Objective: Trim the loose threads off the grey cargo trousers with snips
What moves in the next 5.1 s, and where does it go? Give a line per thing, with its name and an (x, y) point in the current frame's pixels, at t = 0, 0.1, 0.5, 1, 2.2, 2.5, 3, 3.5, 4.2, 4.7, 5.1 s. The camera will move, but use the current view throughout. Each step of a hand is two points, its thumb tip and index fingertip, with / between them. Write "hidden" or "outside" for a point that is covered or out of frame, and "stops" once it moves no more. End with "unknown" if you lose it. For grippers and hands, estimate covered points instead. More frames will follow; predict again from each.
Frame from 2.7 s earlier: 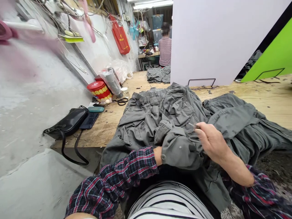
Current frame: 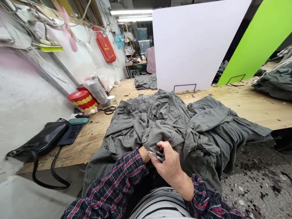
grey cargo trousers: hidden hidden hidden (173, 145) (169, 144) (170, 141) (174, 138) (171, 137) (172, 140) (172, 139) (171, 142)
metal thread snips: (156, 155) (155, 153) (153, 159) (178, 137) (169, 136) (185, 129) (187, 124) (185, 129) (187, 132) (185, 136) (181, 131)
right hand: (152, 154)/(157, 145) (154, 153)/(156, 146) (158, 158)/(155, 155) (176, 140)/(174, 134) (173, 137)/(170, 135) (174, 131)/(177, 129) (181, 127)/(187, 133) (176, 128)/(182, 136) (180, 134)/(186, 141) (177, 136)/(179, 140) (174, 131)/(176, 138)

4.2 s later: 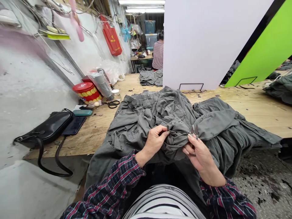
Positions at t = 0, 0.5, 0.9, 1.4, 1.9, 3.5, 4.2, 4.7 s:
grey cargo trousers: (178, 140) (179, 140) (177, 142) (180, 147) (187, 151) (185, 147) (182, 150) (179, 150)
metal thread snips: (195, 133) (192, 138) (187, 132) (188, 143) (209, 137) hidden (191, 156) (188, 149)
left hand: (169, 131)/(168, 133) (171, 139)/(169, 144) (173, 143)/(169, 147) (178, 138)/(174, 142) (190, 148)/(192, 137) (187, 166)/(190, 167) (177, 145)/(174, 147) (175, 145)/(170, 146)
right hand: (188, 135)/(193, 142) (185, 137)/(185, 141) (181, 132)/(182, 138) (181, 143)/(181, 135) (193, 136)/(193, 137) unknown

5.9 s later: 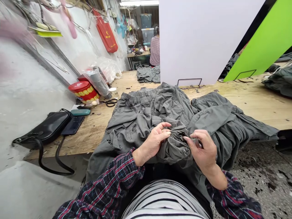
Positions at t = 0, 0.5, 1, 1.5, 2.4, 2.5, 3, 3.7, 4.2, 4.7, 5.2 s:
grey cargo trousers: (178, 143) (173, 141) (172, 143) (173, 143) (175, 143) (176, 142) (176, 148) (181, 148) (185, 147) stops
metal thread snips: (197, 142) (189, 135) (183, 140) (183, 137) (187, 141) (188, 141) (184, 144) (210, 121) (224, 110) (214, 123) (206, 133)
left hand: (172, 134)/(172, 126) (157, 130)/(155, 133) (167, 148)/(169, 146) (166, 148)/(167, 149) (167, 140)/(171, 140) (168, 141)/(173, 142) (170, 135)/(169, 130) (179, 148)/(180, 137) (182, 148)/(184, 142) (180, 137)/(180, 141) (181, 136)/(180, 140)
right hand: (186, 137)/(188, 137) (178, 135)/(180, 131) (176, 141)/(177, 140) (178, 141)/(182, 147) (180, 142)/(182, 139) (182, 141)/(183, 137) (179, 146)/(177, 140) (193, 119)/(199, 128) (208, 107)/(215, 113) (199, 123)/(201, 126) (186, 139)/(193, 151)

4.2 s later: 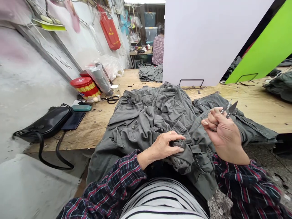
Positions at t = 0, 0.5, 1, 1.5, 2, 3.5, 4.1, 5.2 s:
grey cargo trousers: (186, 146) (185, 146) (184, 146) (184, 146) (181, 148) (190, 150) (185, 149) (178, 149)
metal thread snips: (228, 111) (217, 123) (208, 133) (200, 141) hidden outside (253, 185) (194, 156)
left hand: (183, 147)/(186, 141) (182, 136)/(182, 140) (183, 135)/(182, 139) (176, 133)/(174, 137) (154, 170)/(152, 166) (186, 128)/(179, 130) (182, 131)/(174, 132) (169, 153)/(172, 142)
right hand: (212, 107)/(218, 113) (202, 123)/(203, 126) (188, 138)/(195, 150) (191, 145)/(193, 149) (217, 141)/(219, 134) outside/(283, 213) (234, 181)/(233, 181) (181, 157)/(183, 159)

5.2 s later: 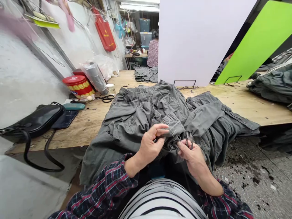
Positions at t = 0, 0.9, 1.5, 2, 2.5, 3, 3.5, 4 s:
grey cargo trousers: (174, 137) (176, 137) (177, 135) (176, 136) (178, 136) (178, 137) (176, 142) (164, 145)
metal thread snips: (189, 142) (193, 140) (192, 148) (190, 146) (182, 141) (187, 141) (183, 162) (187, 149)
left hand: (166, 138)/(168, 128) (176, 154)/(173, 148) (176, 144)/(176, 142) (175, 141)/(174, 139) (175, 142)/(175, 140) (176, 143)/(176, 141) (170, 140)/(167, 139) (133, 132)/(133, 129)
right hand: (177, 142)/(179, 146) (180, 142)/(189, 150) (183, 146)/(181, 138) (187, 151)/(188, 148) (185, 143)/(185, 140) (190, 145)/(188, 142) (179, 158)/(178, 153) (181, 150)/(183, 142)

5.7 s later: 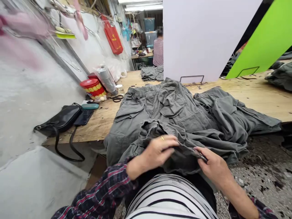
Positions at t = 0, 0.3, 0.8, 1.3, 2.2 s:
grey cargo trousers: (178, 146) (176, 150) (160, 123) (170, 104) (175, 123)
metal thread snips: (201, 156) (232, 136) (214, 122) (205, 128) (191, 137)
left hand: (172, 150)/(181, 142) (154, 133)/(156, 132) (105, 54)/(113, 66) (117, 81)/(117, 80) (154, 142)/(155, 138)
right hand: (200, 155)/(195, 146) (225, 135)/(217, 127) (210, 120)/(206, 120) (237, 116)/(225, 105) (194, 136)/(190, 133)

